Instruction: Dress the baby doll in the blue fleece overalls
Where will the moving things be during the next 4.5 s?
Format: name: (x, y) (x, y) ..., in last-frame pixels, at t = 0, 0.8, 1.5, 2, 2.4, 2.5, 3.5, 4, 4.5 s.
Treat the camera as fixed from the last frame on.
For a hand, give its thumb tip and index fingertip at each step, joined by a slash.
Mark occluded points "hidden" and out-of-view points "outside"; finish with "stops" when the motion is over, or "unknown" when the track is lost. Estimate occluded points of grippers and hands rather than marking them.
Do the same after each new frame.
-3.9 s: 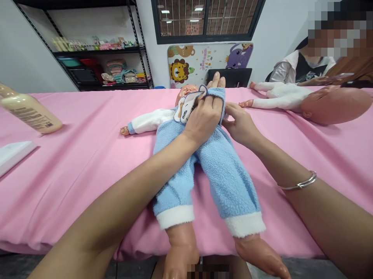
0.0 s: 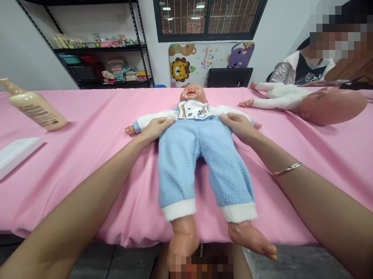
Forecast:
left hand: (178, 121)/(169, 128) (169, 130)/(167, 134) unknown
right hand: (218, 115)/(228, 126) (219, 117)/(232, 132) (212, 115)/(208, 112) unknown

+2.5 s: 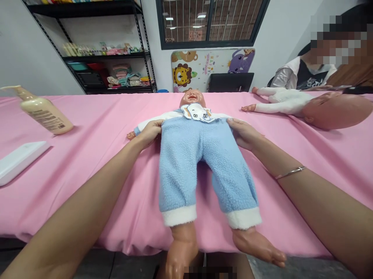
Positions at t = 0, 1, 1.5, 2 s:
left hand: (166, 133)/(167, 132) (176, 117)/(166, 127) (177, 124)/(169, 130) (171, 116)/(163, 124)

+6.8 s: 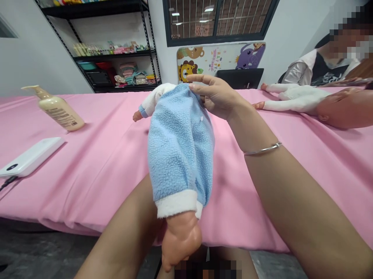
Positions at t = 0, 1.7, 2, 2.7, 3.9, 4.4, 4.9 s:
baby doll in blue-cuffed top: (180, 133) (228, 134) (219, 138) (190, 134) (195, 134) (197, 131) (198, 131)
blue fleece overalls: (180, 147) (234, 152) (224, 156) (196, 149) (200, 149) (200, 146) (201, 145)
left hand: (212, 216)/(217, 200) (197, 116)/(199, 124) (195, 115)/(183, 110) (163, 119)/(158, 117) (179, 114)/(175, 128) (181, 118)/(180, 126) (187, 121)/(183, 131)

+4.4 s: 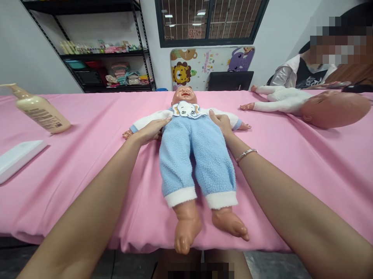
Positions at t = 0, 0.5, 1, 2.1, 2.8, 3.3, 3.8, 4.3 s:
baby doll in blue-cuffed top: (190, 133) (191, 132) (191, 133) (188, 134) (189, 143) stops
blue fleece overalls: (193, 147) (194, 147) (194, 147) (190, 148) (192, 158) stops
left hand: (173, 119)/(172, 128) (179, 123)/(176, 133) (183, 134)/(187, 130) (177, 117)/(178, 112) (170, 121)/(177, 112) (170, 118)/(174, 113) (167, 118)/(171, 117) (166, 117)/(171, 117)

